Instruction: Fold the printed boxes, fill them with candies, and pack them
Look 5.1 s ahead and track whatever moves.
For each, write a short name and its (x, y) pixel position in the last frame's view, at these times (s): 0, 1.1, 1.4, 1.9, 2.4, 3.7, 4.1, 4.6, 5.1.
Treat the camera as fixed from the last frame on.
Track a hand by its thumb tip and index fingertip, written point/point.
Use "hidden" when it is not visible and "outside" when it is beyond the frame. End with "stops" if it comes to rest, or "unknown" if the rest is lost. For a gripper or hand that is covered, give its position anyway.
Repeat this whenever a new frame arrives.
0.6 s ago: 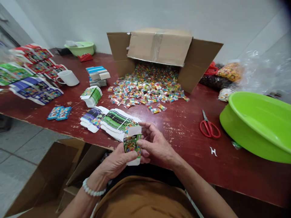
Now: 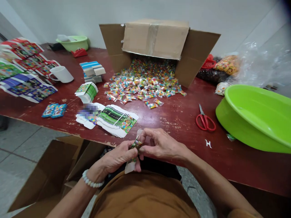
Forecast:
green printed candy box: (135, 150) (141, 138) (143, 146) (140, 149) (139, 148) (122, 154) (123, 157) (118, 159) (118, 158)
small clear candy packet: (152, 105) (152, 105) (152, 105) (152, 105) (152, 105) (130, 132) (126, 143) hidden hidden
left hand: (138, 151)/(144, 159) (140, 140)/(130, 126) (141, 138)/(137, 133) (139, 136)/(141, 134) (135, 133)/(145, 146) (131, 153)/(132, 145) (133, 158)/(133, 144) (125, 142)/(131, 142) (117, 136)/(131, 134)
right hand: (142, 148)/(141, 146) (142, 132)/(146, 124) (142, 132)/(142, 132) (142, 135)/(142, 135) (139, 132)/(141, 135) (134, 127)/(131, 124) (132, 135)/(128, 138) (127, 141)/(126, 136) (126, 140)/(125, 147)

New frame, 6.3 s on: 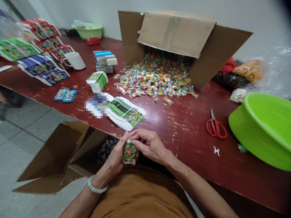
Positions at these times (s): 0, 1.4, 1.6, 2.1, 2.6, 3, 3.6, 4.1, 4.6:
green printed candy box: (130, 152) (54, 151) (72, 152) stops
green printed candy box: (134, 117) (133, 118) (135, 116) (136, 146) (136, 147) (137, 153) (139, 139) (140, 147) (135, 149)
left hand: (132, 133)/(142, 133) (50, 137)/(43, 133) (89, 131)/(81, 122) (140, 154)/(147, 148) (137, 153)/(145, 149) (146, 159)/(145, 165) (144, 141)/(134, 127) (139, 137)/(138, 133) (136, 130)/(143, 138)
right hand: (131, 141)/(131, 145) (134, 120)/(142, 111) (141, 112)/(145, 113) (137, 134)/(137, 119) (137, 147)/(137, 136) (144, 154)/(142, 145) (141, 132)/(143, 128) (142, 131)/(143, 131) (139, 135)/(139, 136)

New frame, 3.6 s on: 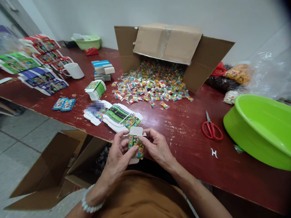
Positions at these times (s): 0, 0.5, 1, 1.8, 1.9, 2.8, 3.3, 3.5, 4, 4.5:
green printed candy box: (136, 145) (137, 153) (132, 156) (133, 151) (131, 153) (110, 170) (128, 157) (125, 158) (125, 161) (125, 162)
small clear candy packet: (164, 105) (164, 105) (164, 105) (164, 105) (164, 105) (153, 115) hidden hidden hidden hidden
left hand: (141, 147)/(131, 133) (136, 143)/(136, 139) (133, 137)/(141, 144) (130, 136)/(143, 146) (129, 134)/(141, 138) (115, 170)/(117, 161) (135, 157)/(134, 147) (125, 140)/(133, 143) (125, 137)/(134, 139) (125, 138)/(136, 138)
right hand: (139, 138)/(140, 134) (139, 137)/(140, 137) (136, 141)/(137, 142) (133, 139)/(137, 141) (132, 140)/(135, 145) (156, 115)/(156, 116) (134, 145)/(128, 141) (136, 135)/(137, 131) (131, 148)/(129, 152) (127, 154)/(128, 154)

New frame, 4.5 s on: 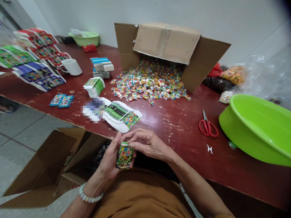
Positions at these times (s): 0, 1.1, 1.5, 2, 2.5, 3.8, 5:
green printed candy box: (125, 156) (59, 155) hidden hidden hidden hidden hidden
green printed candy box: (130, 119) (132, 119) (129, 142) (125, 142) (129, 145) (135, 144) (131, 149)
left hand: (125, 133)/(136, 134) (59, 144)/(47, 141) (128, 141)/(136, 137) (137, 145)/(139, 142) (136, 155)/(137, 160) (132, 142)/(125, 129) (129, 134)/(136, 132)
right hand: (127, 148)/(128, 149) (132, 120)/(139, 112) (136, 124)/(137, 125) (132, 140)/(137, 121) (132, 148)/(132, 140) (138, 132)/(138, 125) (135, 134)/(136, 136)

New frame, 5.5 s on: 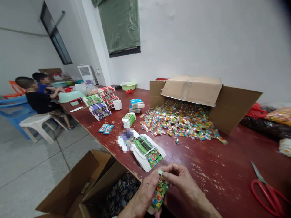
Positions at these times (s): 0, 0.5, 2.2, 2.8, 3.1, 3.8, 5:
green printed candy box: (159, 193) (155, 187) (131, 217) (145, 194) (139, 203) (143, 204) hidden
small clear candy packet: (176, 140) (176, 140) (178, 150) (147, 182) hidden hidden hidden
right hand: (160, 173)/(163, 176) (160, 173)/(159, 175) (181, 146)/(178, 145) (150, 181)/(150, 176) (146, 181)/(144, 185) (143, 186)/(146, 189) (155, 157)/(163, 148)

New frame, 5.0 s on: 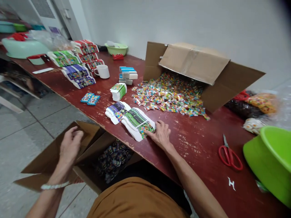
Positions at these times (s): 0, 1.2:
green printed candy box: (146, 129) (147, 167)
right hand: (146, 130)/(154, 122) (151, 164)/(150, 155)

